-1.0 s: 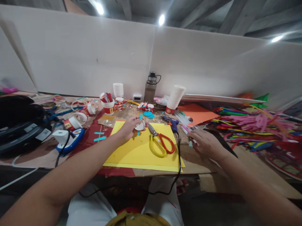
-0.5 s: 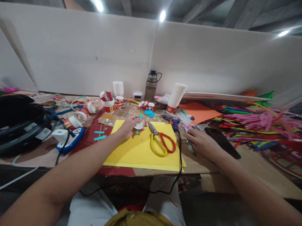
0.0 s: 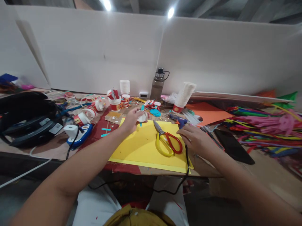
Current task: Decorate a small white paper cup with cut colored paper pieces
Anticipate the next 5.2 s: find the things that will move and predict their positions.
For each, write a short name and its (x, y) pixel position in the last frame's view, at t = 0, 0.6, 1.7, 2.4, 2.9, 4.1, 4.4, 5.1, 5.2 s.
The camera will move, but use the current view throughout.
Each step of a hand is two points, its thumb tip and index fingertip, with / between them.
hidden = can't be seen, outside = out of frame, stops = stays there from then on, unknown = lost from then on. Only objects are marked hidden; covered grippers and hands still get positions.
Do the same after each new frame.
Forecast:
small white paper cup piece with blue strips: (142, 117) (143, 118) (141, 117) (145, 121) (151, 128) (151, 128) (150, 128) (142, 122) (143, 123)
left hand: (146, 111)/(145, 111) (148, 114)/(148, 113) (145, 112)/(144, 112) (150, 118)/(149, 117) (154, 129)/(158, 128) (154, 130)/(158, 128) (153, 129)/(156, 127) (148, 120)/(147, 117) (148, 121)/(147, 118)
right hand: (182, 134)/(177, 135) (200, 113)/(197, 111) (194, 128)/(197, 131) (192, 129)/(195, 132) (191, 128)/(195, 131) (190, 130)/(194, 130) (192, 130)/(196, 130) (219, 112)/(215, 112) (219, 112)/(214, 112)

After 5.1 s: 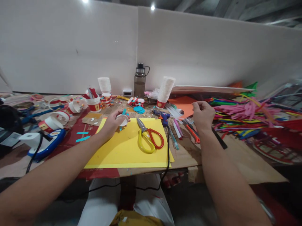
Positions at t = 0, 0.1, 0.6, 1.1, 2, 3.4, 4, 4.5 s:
right hand: (195, 103)/(192, 104) (195, 103)/(192, 104) (166, 115)/(164, 117) (162, 120)/(161, 122) (170, 113)/(168, 113) (171, 114)/(170, 113) (178, 110)/(178, 112) (177, 116)/(177, 118)

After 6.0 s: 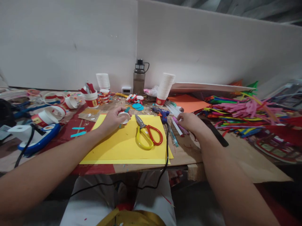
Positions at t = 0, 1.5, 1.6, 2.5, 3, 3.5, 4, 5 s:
small white paper cup piece with blue strips: (124, 117) (134, 133) (134, 134) (128, 122) (127, 122) (128, 123) (111, 107) (115, 112)
left hand: (129, 116)/(129, 114) (135, 135)/(144, 131) (135, 135)/(144, 131) (128, 124)/(137, 120) (128, 124)/(134, 120) (128, 126)/(135, 121) (117, 104)/(115, 100) unknown
right hand: (174, 119)/(177, 121) (174, 114)/(174, 115) unknown

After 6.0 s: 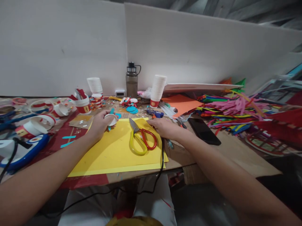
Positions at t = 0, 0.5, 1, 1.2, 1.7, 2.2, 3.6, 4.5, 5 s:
small white paper cup piece with blue strips: (111, 120) (111, 119) (118, 122) (122, 126) (123, 124) stops
white pen with red ends: hidden hidden (140, 118) (144, 125) (142, 122) stops
left hand: (116, 117)/(115, 115) (117, 116)/(116, 115) (123, 118)/(123, 117) (127, 120)/(127, 119) (128, 119)/(129, 117) (128, 121)/(131, 117) (127, 123)/(132, 116) stops
right hand: (153, 128)/(148, 129) (167, 102)/(163, 103) (125, 113)/(127, 113) (128, 118)/(129, 117) (128, 117)/(130, 115) (127, 118)/(128, 117) stops

